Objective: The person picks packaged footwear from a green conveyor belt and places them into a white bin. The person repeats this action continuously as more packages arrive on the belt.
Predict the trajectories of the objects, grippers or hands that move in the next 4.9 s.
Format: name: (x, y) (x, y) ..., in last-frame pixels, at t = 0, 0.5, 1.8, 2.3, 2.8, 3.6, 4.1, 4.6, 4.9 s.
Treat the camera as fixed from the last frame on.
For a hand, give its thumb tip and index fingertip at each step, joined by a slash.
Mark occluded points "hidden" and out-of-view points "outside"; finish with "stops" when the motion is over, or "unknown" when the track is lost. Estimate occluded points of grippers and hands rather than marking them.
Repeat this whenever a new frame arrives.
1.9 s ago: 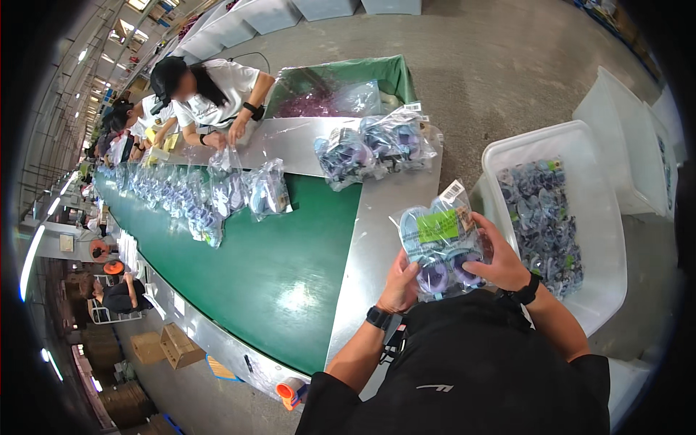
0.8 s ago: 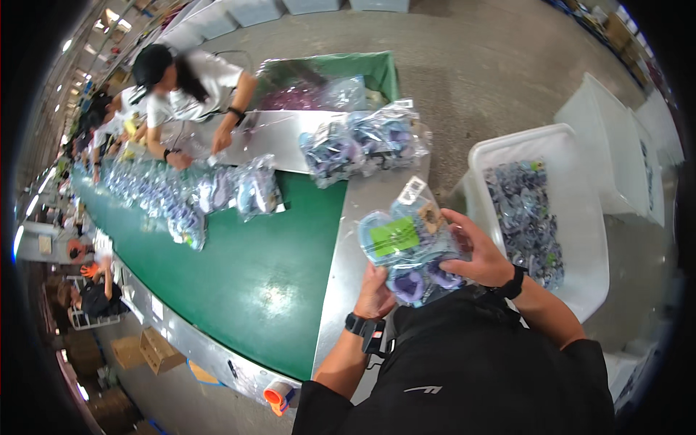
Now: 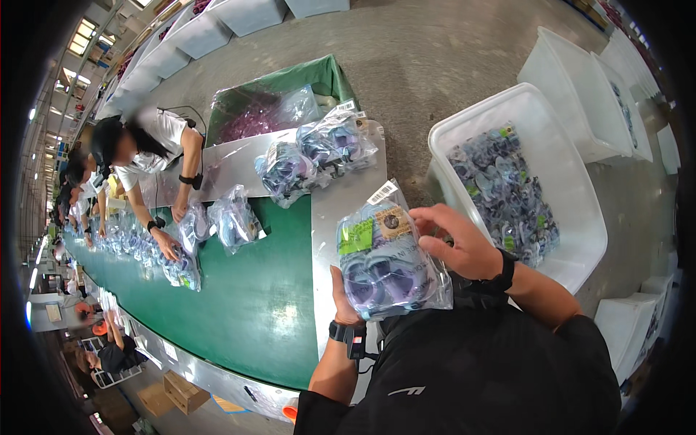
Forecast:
bagged pair of blue-purple shoes: (388, 256) (405, 269) (410, 263) (413, 252) (490, 216) hidden hidden hidden hidden
bagged pair of blue-purple shoes: (236, 220) (236, 220) (236, 220) (236, 220) (236, 220) (236, 220) (236, 220) (279, 219) (273, 249)
left hand: (326, 265)/(366, 249) (398, 282)/(393, 247) (367, 246)/(394, 240) (379, 245)/(399, 232) (395, 248)/(391, 238) (384, 279)/(370, 271) (300, 252)/(285, 250) (290, 223)/(275, 227) (302, 261)/(287, 262)
right hand: (423, 248)/(415, 216) (425, 262)/(405, 229) (429, 223)/(423, 206) (435, 224)/(427, 235) (510, 195)/(503, 196) (534, 213)/(531, 219) (525, 244)/(525, 246) (519, 269)/(518, 267) (519, 265)/(518, 263)

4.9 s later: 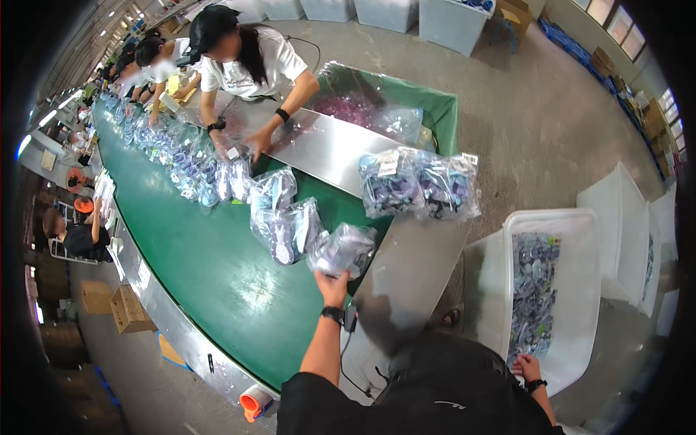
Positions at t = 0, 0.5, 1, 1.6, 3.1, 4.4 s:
bagged pair of blue-purple shoes: (341, 250) (385, 292) (554, 321) (597, 328) hidden hidden
bagged pair of blue-purple shoes: (273, 190) (273, 190) (273, 190) (273, 190) (295, 218) (375, 300)
left hand: (347, 270)/(329, 262) (348, 298)/(327, 288) (420, 300)/(427, 300) (507, 319)/(500, 312) (314, 260)/(290, 250) (364, 312)/(342, 300)
right hand: (519, 358)/(518, 357) (510, 333)/(509, 329) (496, 330)/(503, 307) (527, 342)/(537, 326) (516, 345)/(521, 339) (505, 333)/(509, 325)

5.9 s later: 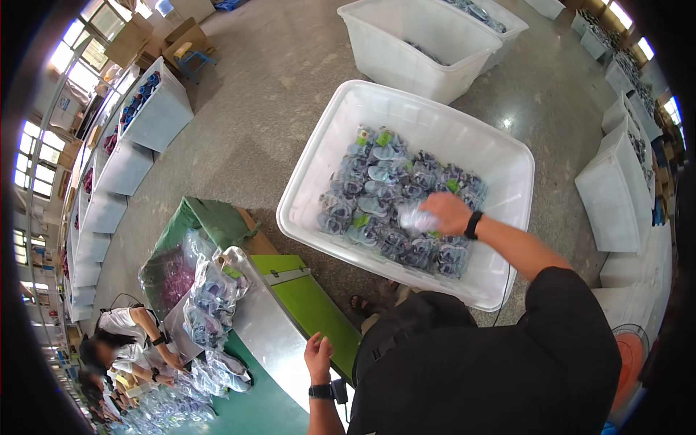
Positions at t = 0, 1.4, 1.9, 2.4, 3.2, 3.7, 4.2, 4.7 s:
bagged pair of blue-purple shoes: (229, 371) (243, 358) (256, 356) (288, 369) (288, 348) (339, 297) (403, 237) hidden
left hand: (325, 339)/(321, 334) (239, 372)/(238, 380) (262, 366)/(259, 370) (292, 393)/(285, 393) (283, 361)/(284, 344) (320, 312)/(332, 301) (320, 332)/(318, 326) (317, 371)/(314, 367)
right hand: (434, 223)/(424, 210) (443, 262)/(443, 255) (437, 266)/(438, 257) (400, 273)/(398, 262) (313, 350)/(291, 345) (357, 331)/(324, 315) (418, 251)/(409, 239) (437, 237)/(435, 223)

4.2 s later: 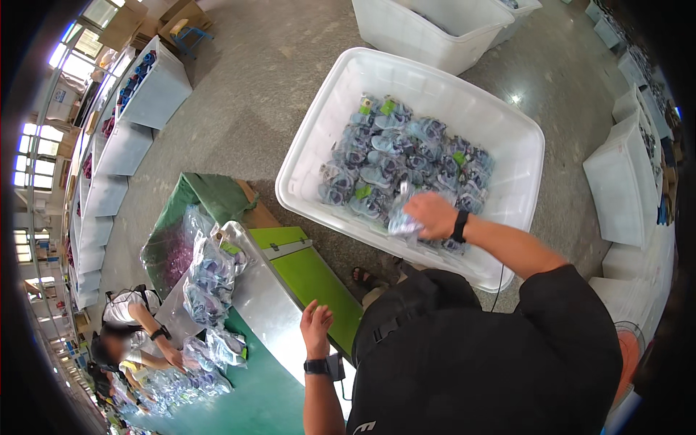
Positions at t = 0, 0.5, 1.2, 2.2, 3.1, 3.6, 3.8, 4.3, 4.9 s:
bagged pair of blue-purple shoes: (225, 346) (225, 346) (225, 346) (290, 346) (307, 308) (371, 271) (403, 244) (409, 180) (409, 180)
left hand: (319, 308)/(317, 302) (316, 347)/(314, 343) (264, 350)/(259, 355) (296, 367)/(282, 369) (284, 333)/(283, 325) (342, 297)/(350, 287) (335, 307)/(331, 297) (330, 342)/(326, 337) (311, 345)/(306, 343)
right hand: (420, 227)/(412, 214) (441, 213)/(440, 198) (445, 241)/(446, 230) (418, 260)/(418, 250) (339, 306)/(325, 288) (380, 291)/(358, 278) (416, 255)/(399, 242) (439, 230)/(437, 216) (445, 240)/(447, 231)

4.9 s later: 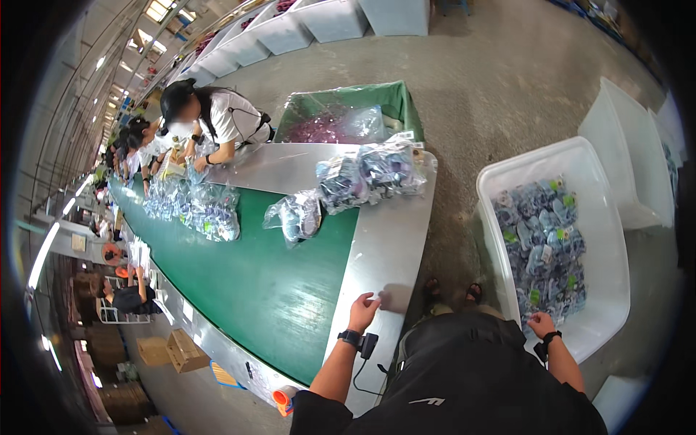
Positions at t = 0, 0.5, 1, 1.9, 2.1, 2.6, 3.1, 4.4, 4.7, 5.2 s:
bagged pair of blue-purple shoes: (296, 215) (296, 215) (318, 218) (350, 260) (356, 257) (431, 276) (521, 299) hidden hidden hidden
left hand: (379, 300)/(372, 295) (315, 238)/(301, 230) (322, 229)/(304, 232) (357, 272)/(333, 272) (357, 271)/(341, 271) (405, 288)/(407, 290) (484, 294)/(484, 297) (391, 338)/(387, 335) (391, 341)/(390, 338) (390, 353)/(389, 352)
right hand: (528, 323)/(532, 318) (524, 311)/(527, 306) (524, 318)/(529, 310) (512, 302)/(516, 295) (511, 302)/(514, 294) (487, 295)/(489, 271) (503, 318)/(499, 297) (530, 324)/(534, 322) (535, 298)/(537, 295) (514, 254)/(513, 249)

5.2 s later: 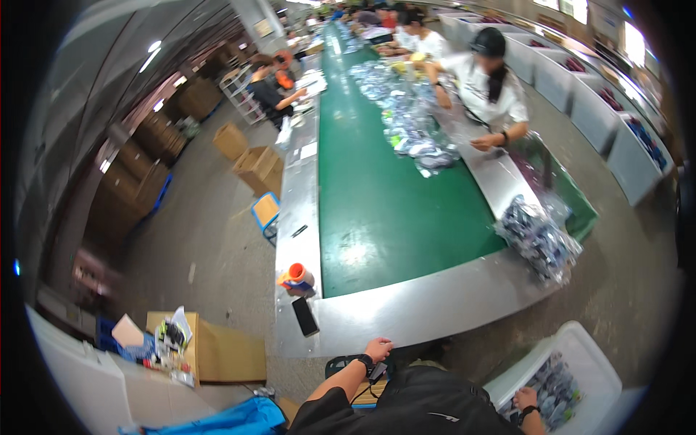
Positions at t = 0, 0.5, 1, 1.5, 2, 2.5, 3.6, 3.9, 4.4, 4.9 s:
bagged pair of blue-purple shoes: (435, 159) (435, 159) (435, 159) (435, 159) (435, 159) (435, 159) (431, 164) (417, 182) (403, 258) (450, 280)
left hand: (393, 344)/(392, 342) (390, 313)/(393, 316) (376, 310)/(384, 315) (371, 316)/(380, 321) (367, 318)/(377, 324) (364, 320)/(374, 328) (362, 328)/(370, 338) (364, 321)/(373, 330) (393, 272)/(414, 277) (424, 284)/(436, 287)
right hand: (517, 394)/(520, 391) (527, 346)/(528, 346) (498, 274)/(499, 268) (467, 289)/(469, 283) (472, 292)/(476, 289) (462, 271)/(464, 267) (446, 200)/(458, 187) (443, 222)/(442, 207) (439, 287)/(425, 278) (449, 316)/(455, 288)

